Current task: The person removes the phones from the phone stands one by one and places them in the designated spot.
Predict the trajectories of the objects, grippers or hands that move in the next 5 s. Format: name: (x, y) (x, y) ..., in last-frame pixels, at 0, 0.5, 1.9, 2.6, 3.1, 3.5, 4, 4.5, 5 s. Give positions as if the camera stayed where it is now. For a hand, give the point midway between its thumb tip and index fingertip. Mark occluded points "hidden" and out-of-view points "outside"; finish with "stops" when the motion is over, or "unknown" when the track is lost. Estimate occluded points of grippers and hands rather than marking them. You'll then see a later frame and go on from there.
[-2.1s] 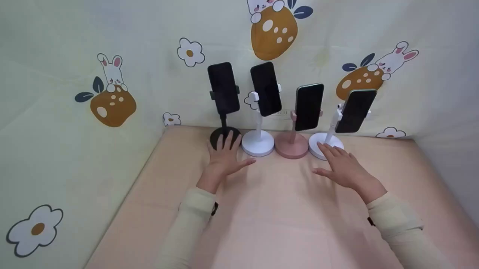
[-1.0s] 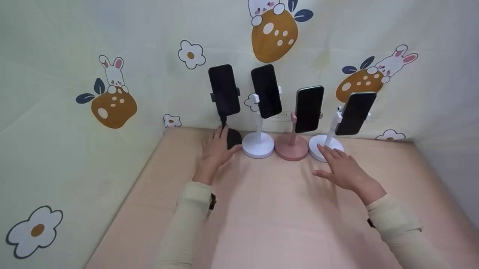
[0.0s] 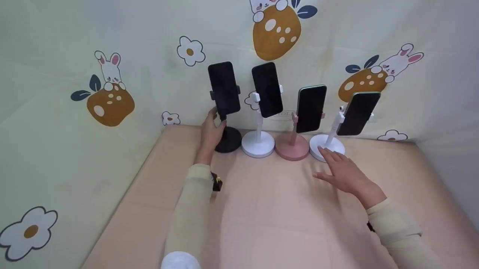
black phone stand: (224, 124) (224, 125) (222, 129) (224, 135) (228, 139) stops
black smartphone: (224, 88) (224, 88) (227, 94) (230, 100) (234, 102) stops
left hand: (218, 115) (220, 112) (220, 115) (222, 123) (226, 128) (226, 129) (225, 130) (223, 131) (219, 130)
right hand: (314, 163) (314, 163) (315, 165) (313, 166) (311, 165) (307, 165) (304, 165) (298, 165) (291, 162)

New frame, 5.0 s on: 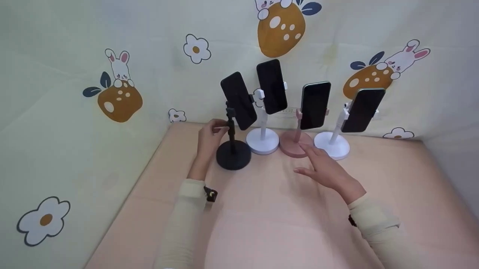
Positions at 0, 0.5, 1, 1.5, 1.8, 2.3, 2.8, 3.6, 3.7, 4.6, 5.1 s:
left hand: (224, 126) (222, 125) (226, 119) (231, 116) (232, 114) (233, 113) (234, 111) (231, 109) (232, 109) (233, 113) (234, 114)
right hand: (295, 159) (288, 156) (281, 153) (276, 147) (273, 144) (264, 133) (252, 122) (242, 114) stops

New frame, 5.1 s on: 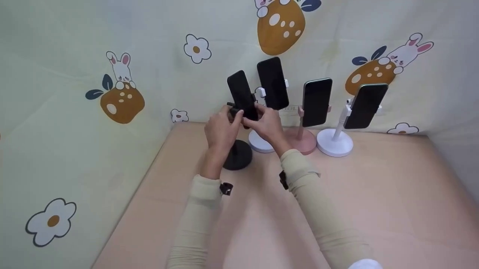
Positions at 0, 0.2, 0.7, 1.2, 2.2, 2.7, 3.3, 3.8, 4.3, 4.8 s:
black smartphone: (242, 99) (243, 98) (243, 101) (244, 102) (251, 105) (255, 106) (258, 109) (261, 110) (263, 113) (266, 114)
left hand: (235, 113) (236, 112) (235, 112) (233, 116) (235, 118) (229, 121) (227, 125) (232, 132) stops
right hand: (242, 115) (241, 114) (242, 117) (244, 116) (252, 119) (257, 120) (261, 123) (263, 125) (264, 127) (267, 128)

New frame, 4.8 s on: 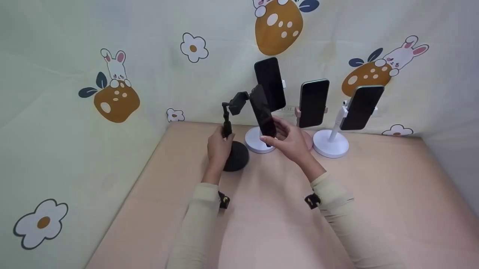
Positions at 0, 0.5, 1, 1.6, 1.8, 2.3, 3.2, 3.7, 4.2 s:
black smartphone: (263, 114) (267, 115) (274, 118) (281, 122) (283, 124) (286, 126) (296, 127) (302, 129) (308, 131)
right hand: (264, 129) (268, 129) (274, 132) (280, 137) (283, 138) (286, 140) (296, 141) (301, 143) (307, 145)

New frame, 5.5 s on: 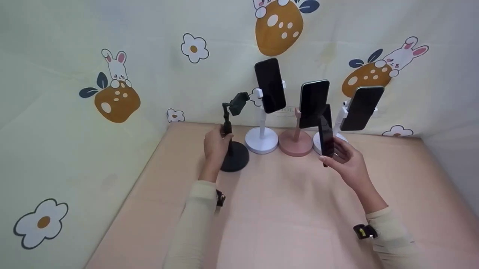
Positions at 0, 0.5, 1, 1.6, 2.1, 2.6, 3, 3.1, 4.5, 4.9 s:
black smartphone: (326, 134) (334, 136) (341, 137) (349, 139) (357, 141) (361, 142) (366, 143) (368, 143) (385, 144) (385, 148)
right hand: (324, 148) (331, 149) (338, 151) (345, 152) (353, 154) (358, 155) (363, 156) (364, 156) (379, 158) (383, 161)

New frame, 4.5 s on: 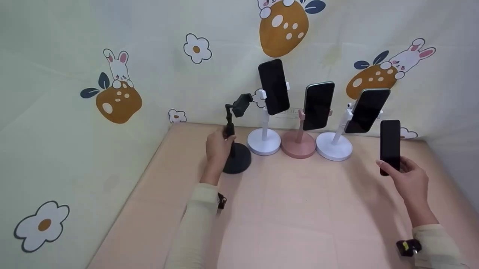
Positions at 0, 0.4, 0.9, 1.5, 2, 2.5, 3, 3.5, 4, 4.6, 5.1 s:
black smartphone: (390, 147) (390, 151) (384, 157) (376, 166) (372, 169) (372, 171) stops
right hand: (384, 161) (388, 164) (385, 171) (379, 185) (375, 187) (376, 187) (377, 188) (377, 190) (377, 189) (378, 187) (380, 183)

